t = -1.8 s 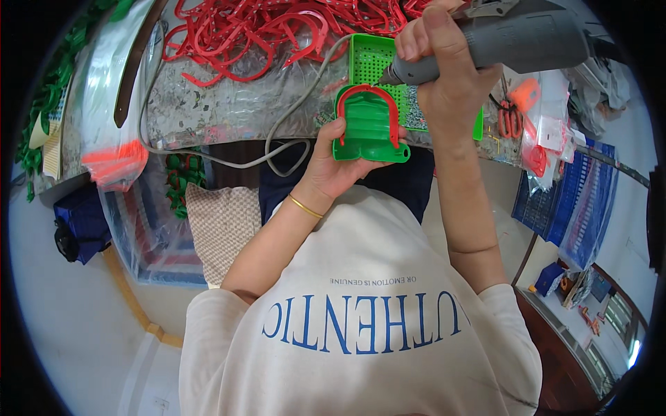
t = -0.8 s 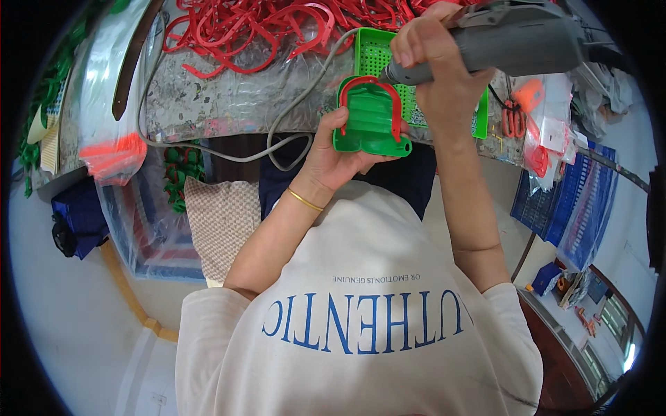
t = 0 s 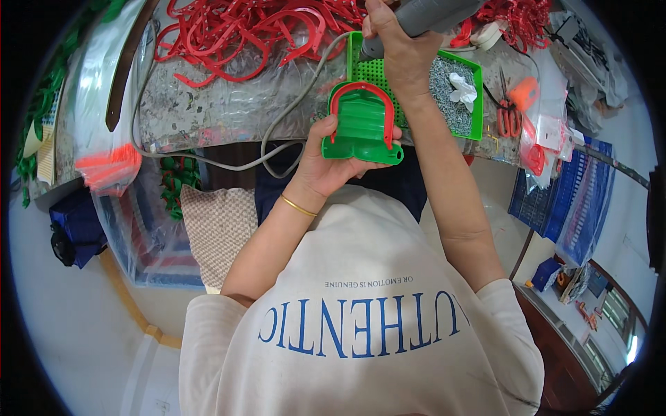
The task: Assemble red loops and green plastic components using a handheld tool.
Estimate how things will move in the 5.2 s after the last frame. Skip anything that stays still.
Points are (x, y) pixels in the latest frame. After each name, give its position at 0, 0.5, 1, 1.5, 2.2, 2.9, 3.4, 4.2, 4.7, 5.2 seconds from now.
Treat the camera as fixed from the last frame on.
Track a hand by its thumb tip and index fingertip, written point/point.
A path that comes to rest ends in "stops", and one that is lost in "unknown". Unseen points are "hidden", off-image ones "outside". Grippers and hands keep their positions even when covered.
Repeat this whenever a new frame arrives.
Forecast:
green plastic piece with red loop: (361, 124) (358, 125) (359, 123) (359, 121) (360, 118) (350, 120) (351, 121) (356, 125) (348, 133) (345, 130)
gray electric screwdriver: (418, 19) (412, 20) (472, 31) (513, 131) (495, 139) (459, 8) (435, 8) (420, 122) (398, 124) (433, 96)
left hand: (330, 111)/(380, 108) (324, 114)/(381, 110) (323, 112)/(380, 106) (326, 111)/(376, 106) (321, 105)/(367, 99) (315, 109)/(370, 107) (316, 107)/(373, 109) (315, 100)/(370, 95) (315, 103)/(363, 95) (320, 102)/(363, 98)
right hand: (373, 2)/(382, 2) (361, 9)/(365, 16) outside (451, 76)/(447, 62) (441, 92)/(440, 77) outside (387, 2)/(396, 1) (381, 32)/(388, 20) (329, 57)/(343, 57) (335, 86)/(346, 65)

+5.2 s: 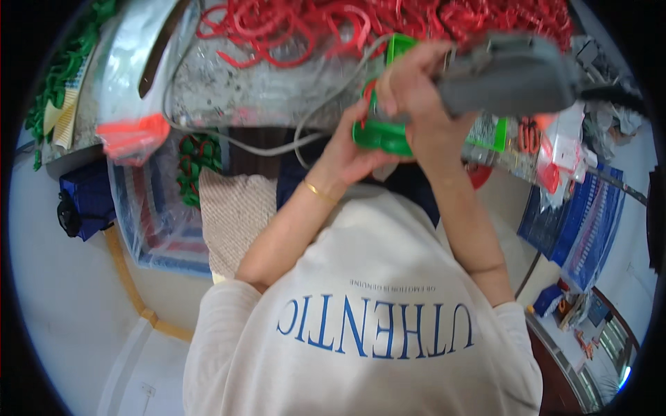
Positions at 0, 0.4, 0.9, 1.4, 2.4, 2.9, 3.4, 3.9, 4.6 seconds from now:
green plastic piece with red loop: (379, 129) (375, 116) (187, 193) hidden hidden hidden hidden hidden hidden
gray electric screwdriver: (489, 85) (556, 75) (589, 64) (593, 65) (587, 39) stops
long hooked wooden stick: (161, 44) (161, 44) (161, 44) (161, 44) outside outside hidden hidden outside
left hand: (361, 98)/(398, 101) (341, 101)/(391, 96) (167, 196)/(181, 178) (144, 168)/(134, 168) (164, 49)/(170, 44) (288, 76)/(303, 60) (201, 70)/(178, 52) (224, 67)/(208, 51) (217, 71)/(198, 55)
right hand: (388, 78)/(399, 62) (468, 53)/(478, 35) (550, 50)/(551, 39) (561, 64)/(564, 48) (475, 81)/(485, 60) (266, 79)/(264, 64) outside outside outside

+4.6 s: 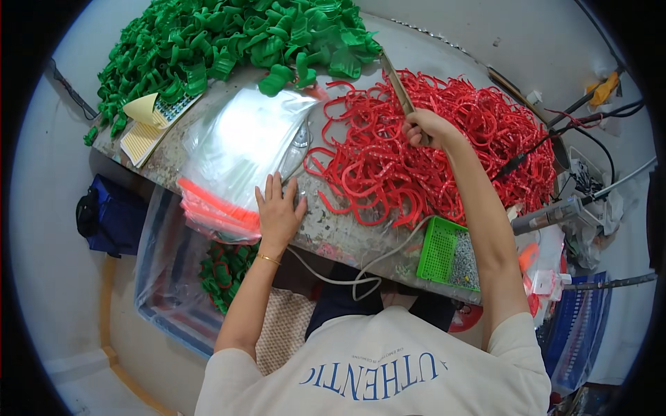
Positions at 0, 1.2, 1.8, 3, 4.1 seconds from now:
long hooked wooden stick: (396, 85) (451, 129) (389, 55) (432, 174) (477, 164)
left hand: (303, 199)/(293, 178) (302, 196)/(287, 171) (304, 202)/(289, 179) (300, 193)/(289, 171) (484, 396)/(505, 373)
right hand: (405, 122)/(407, 121) (459, 243)/(466, 209) (391, 81)/(393, 82) (461, 283)/(466, 247) (450, 212)/(457, 187)

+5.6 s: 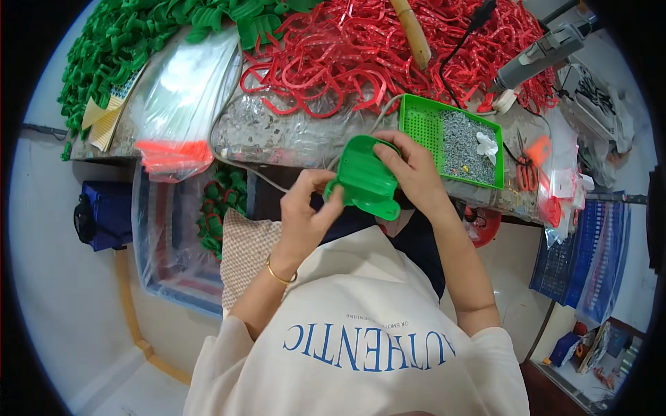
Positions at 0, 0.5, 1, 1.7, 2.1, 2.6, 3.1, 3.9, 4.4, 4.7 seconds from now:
green plastic piece: (365, 177) (344, 187) (342, 179) (328, 166) (330, 147) (392, 159) (393, 153) (367, 157) (337, 131) (334, 132)
red plastic loop: hidden hidden hidden (354, 65) (330, 111) (376, 133) (400, 132) (360, 120) (333, 98) (330, 100)
left hand: (340, 193)/(333, 172) (300, 173)/(362, 172) (313, 170)/(350, 162) (298, 166)/(335, 146) (307, 148)/(338, 130) (351, 144)/(396, 133) (366, 154)/(382, 129) (342, 147)/(363, 137) (319, 122)/(326, 117) (318, 123)/(326, 118)
right hand: (378, 146)/(374, 132) (380, 102)/(385, 92) (373, 89)/(388, 71) (358, 65)/(360, 56) (348, 151)/(345, 137) (409, 135)/(407, 123) (418, 140)/(416, 137) (392, 144)/(397, 138) (483, 145)/(491, 135) (468, 170)/(471, 167)

